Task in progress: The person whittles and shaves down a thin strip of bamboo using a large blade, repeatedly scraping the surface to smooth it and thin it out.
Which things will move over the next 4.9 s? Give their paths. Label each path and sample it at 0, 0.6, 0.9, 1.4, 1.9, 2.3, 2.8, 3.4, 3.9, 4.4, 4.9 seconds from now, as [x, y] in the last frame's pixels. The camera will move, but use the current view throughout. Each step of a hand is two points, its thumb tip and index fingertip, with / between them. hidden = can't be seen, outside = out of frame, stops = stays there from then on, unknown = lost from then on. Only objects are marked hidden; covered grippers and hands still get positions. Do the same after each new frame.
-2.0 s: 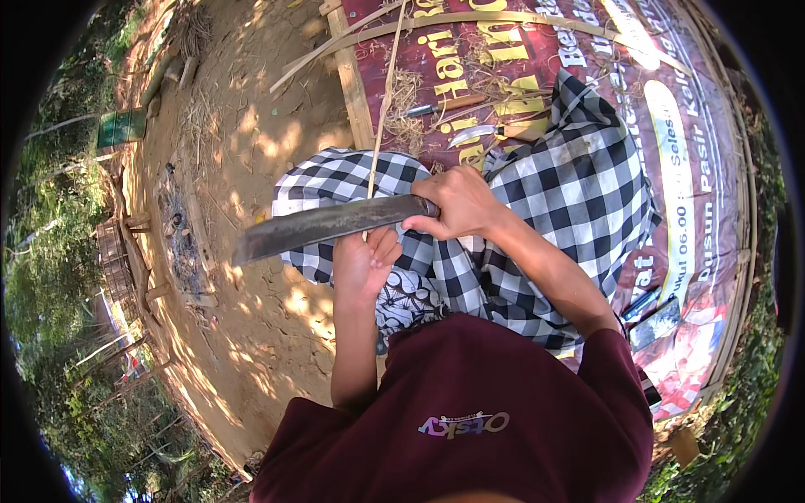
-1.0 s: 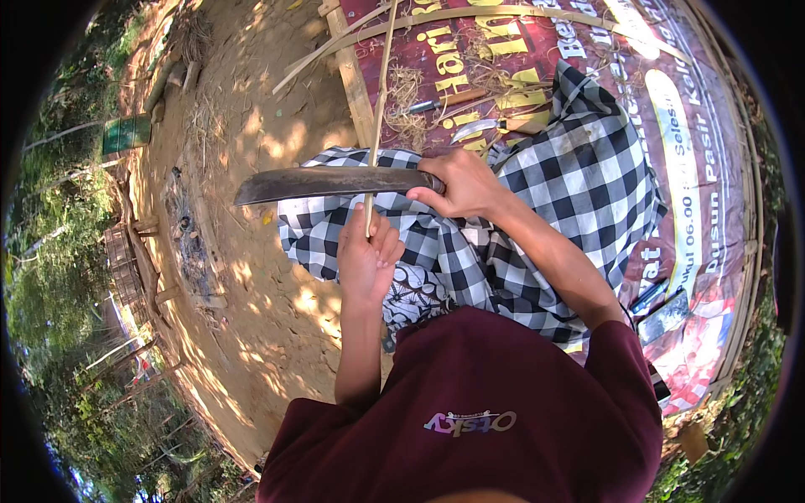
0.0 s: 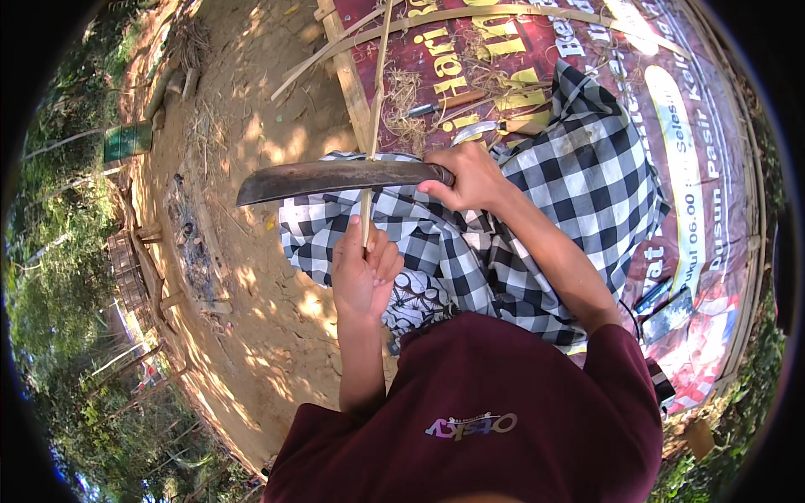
large dark machete: [352, 175] [347, 232] [350, 165] [347, 203] [361, 148] [352, 180] [347, 233] [341, 199] [353, 174] [344, 177] [339, 252]
left hand: [354, 215]/[369, 249] [358, 220]/[375, 255] [367, 224]/[382, 264] [372, 215]/[396, 224] [372, 215]/[390, 248] [364, 213]/[379, 245] [372, 216]/[385, 251] [373, 223]/[390, 260] [374, 241]/[388, 279] [352, 238]/[364, 274] [365, 240]/[367, 272]
right hand: [417, 193]/[439, 173] [417, 226]/[432, 195] [423, 191]/[441, 175] [415, 215]/[433, 192] [424, 184]/[450, 169] [416, 197]/[440, 180] [410, 225]/[429, 195] [410, 211]/[427, 189] [417, 187]/[432, 167] [413, 209]/[435, 191] [404, 242]/[422, 212]

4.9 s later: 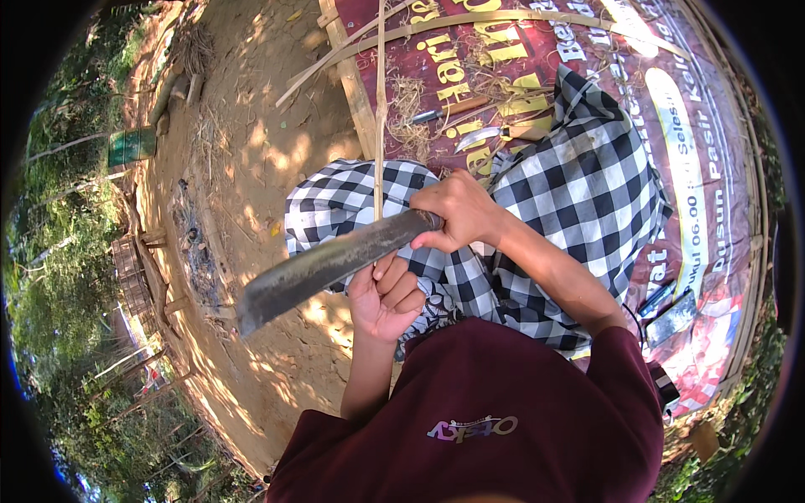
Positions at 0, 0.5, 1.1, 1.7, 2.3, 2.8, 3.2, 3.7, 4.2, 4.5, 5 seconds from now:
large dark machete: [345, 255] [354, 180] [358, 215] [361, 213] [360, 209] [360, 200] [361, 227] [357, 204] [364, 192] [366, 175] [351, 224]
long thin bamboo strip: [381, 121] [386, 117] [388, 120] [403, 123] [398, 125] [403, 125] [407, 122] [404, 122] [410, 121] [414, 122] [401, 121]
left hand: [370, 243]/[372, 275] [381, 235]/[385, 264] [384, 228]/[405, 224] [400, 218]/[413, 243] [387, 230]/[406, 257] [402, 225]/[418, 226] [408, 216]/[416, 228] [390, 220]/[408, 235] [397, 223]/[415, 241] [398, 223]/[414, 241] [386, 227]/[403, 245]
right hand: [409, 244]/[427, 215] [419, 205]/[443, 189] [419, 220]/[437, 197] [422, 215]/[441, 189] [417, 215]/[441, 189] [420, 210]/[441, 189] [417, 228]/[439, 202] [414, 222]/[439, 195] [426, 201]/[448, 173] [423, 201]/[451, 178] [418, 218]/[443, 188]

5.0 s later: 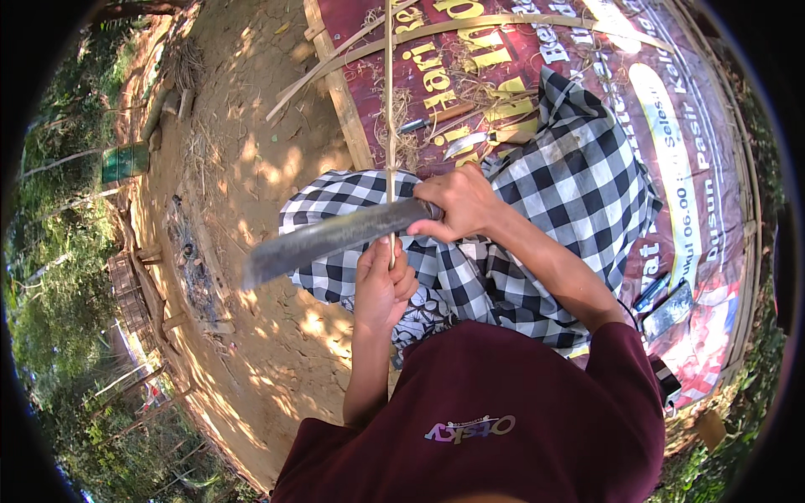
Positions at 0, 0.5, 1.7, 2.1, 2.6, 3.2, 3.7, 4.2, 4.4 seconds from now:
large dark machete: [346, 231] [355, 246] [360, 199] [364, 136] [405, 81] [417, 74] [350, 160] [341, 202] [335, 205]
long thin bamboo strip: [391, 128] [416, 125] [367, 125] [314, 104] [242, 114] [327, 130] [350, 131] [354, 153] [353, 158]
left hand: [380, 233]/[398, 250] [394, 232]/[409, 242] [370, 229]/[386, 251] [324, 229]/[339, 247] [170, 261]/[154, 252] [289, 206]/[288, 171] [227, 299]/[289, 299] [245, 295]/[304, 303] [248, 292]/[306, 297]
right hand: [411, 223]/[435, 193] [414, 239]/[436, 204] [419, 206]/[442, 183] [427, 167]/[442, 156] [451, 132]/[465, 139] [451, 138]/[453, 146] [420, 200]/[439, 190] [411, 213]/[431, 192] [409, 214]/[431, 193]

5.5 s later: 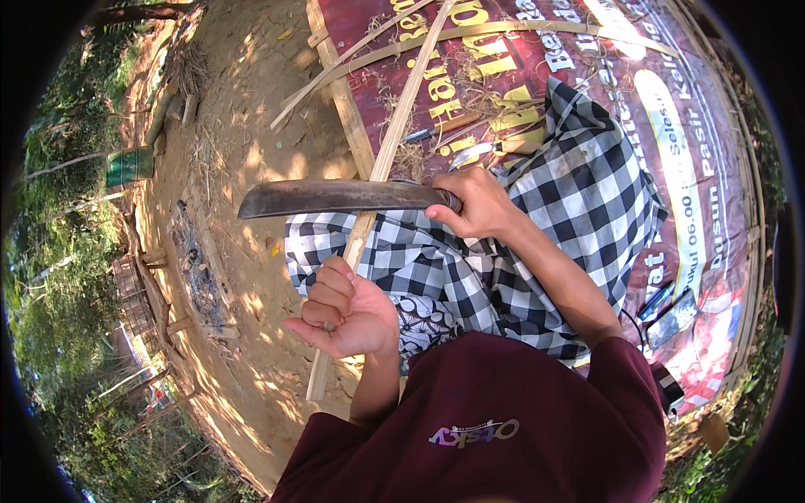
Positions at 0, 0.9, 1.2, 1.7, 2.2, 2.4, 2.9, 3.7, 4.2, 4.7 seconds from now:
large dark machete: [353, 196] [347, 196] [363, 142] [360, 181] [348, 203] [365, 164] [359, 184] [354, 189] [357, 178] [360, 197]
long thin bamboo strip: [380, 171] [381, 170] [396, 179] [388, 193] [385, 175] [386, 186] [392, 170] [378, 168] [388, 164] [403, 174]
left hand: [283, 320]/[336, 327] [284, 316]/[334, 321] [304, 324]/[356, 326] [302, 320]/[351, 324] [298, 307]/[343, 314] [300, 309]/[347, 316] [301, 318]/[347, 323] [285, 292]/[327, 309] [296, 310]/[340, 319] [316, 319]/[363, 328]
right hand: [426, 206]/[441, 195] [414, 213]/[434, 199] [424, 179]/[448, 176] [419, 201]/[441, 190] [408, 218]/[434, 197] [422, 189]/[443, 180] [424, 201]/[444, 193] [417, 202]/[439, 185] [419, 202]/[439, 189] [427, 202]/[445, 185]

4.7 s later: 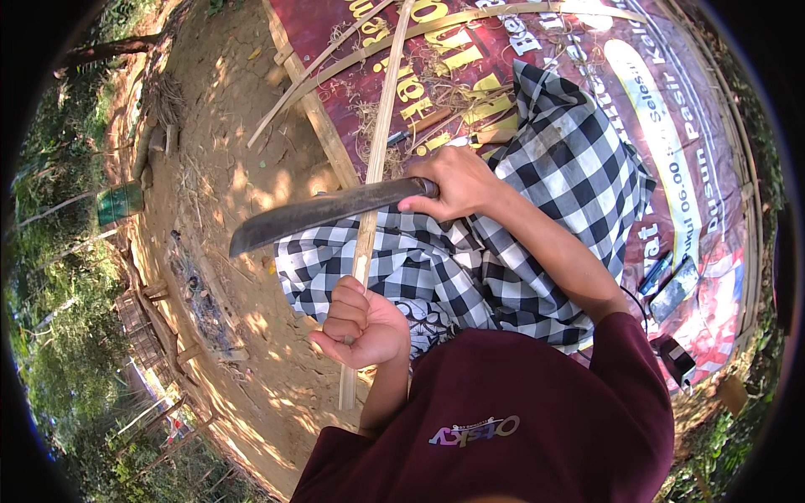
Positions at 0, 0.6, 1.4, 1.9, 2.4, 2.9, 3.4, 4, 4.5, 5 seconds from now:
large dark machete: [337, 207] [326, 203] [355, 157] [351, 153] [346, 196] [357, 119] [355, 109] [353, 145] [343, 170] [352, 159]
long thin bamboo strip: [374, 179] [372, 170] [363, 177] [351, 167] [353, 171] [366, 174] [363, 165] [361, 169] [354, 178] [368, 178]
left hand: [307, 333]/[354, 337] [311, 323]/[353, 326] [297, 325]/[340, 332] [285, 300]/[318, 313] [288, 309]/[327, 319] [301, 312]/[342, 322] [295, 320]/[335, 328] [293, 308]/[335, 320] [285, 318]/[326, 329] [307, 327]/[351, 334]
right hand: [402, 203]/[421, 183] [386, 195]/[416, 174] [409, 160]/[431, 146] [399, 162]/[421, 149] [402, 197]/[427, 171] [405, 139]/[431, 141] [400, 133]/[428, 141] [404, 159]/[428, 147] [400, 179]/[416, 161] [407, 164]/[430, 152]

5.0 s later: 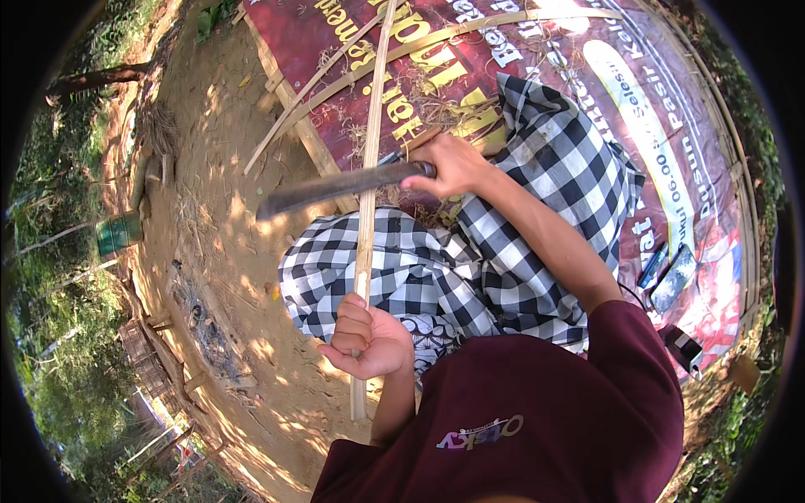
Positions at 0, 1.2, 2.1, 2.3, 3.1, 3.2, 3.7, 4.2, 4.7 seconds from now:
large dark machete: [350, 184] [347, 126] [322, 167] [322, 167] [318, 187] [333, 126] [330, 126] [364, 73] [321, 169]
long thin bamboo strip: [367, 201] [308, 218] [308, 219] [309, 217] [309, 225] [327, 212] [330, 205] [316, 218] [300, 228]
left hand: [317, 348]/[360, 352] [234, 399]/[273, 413] [246, 380]/[278, 395] [246, 371]/[278, 386] [246, 377]/[283, 392] [258, 374]/[294, 387] [270, 371]/[303, 383] [256, 398]/[292, 407] [238, 388]/[273, 400]
right hand: [403, 185]/[424, 172] [392, 150]/[424, 156] [370, 170]/[393, 156] [369, 167]/[392, 153] [366, 175]/[391, 160] [374, 143]/[404, 146] [371, 144]/[404, 144] [389, 98]/[420, 119] [364, 176]/[394, 170]

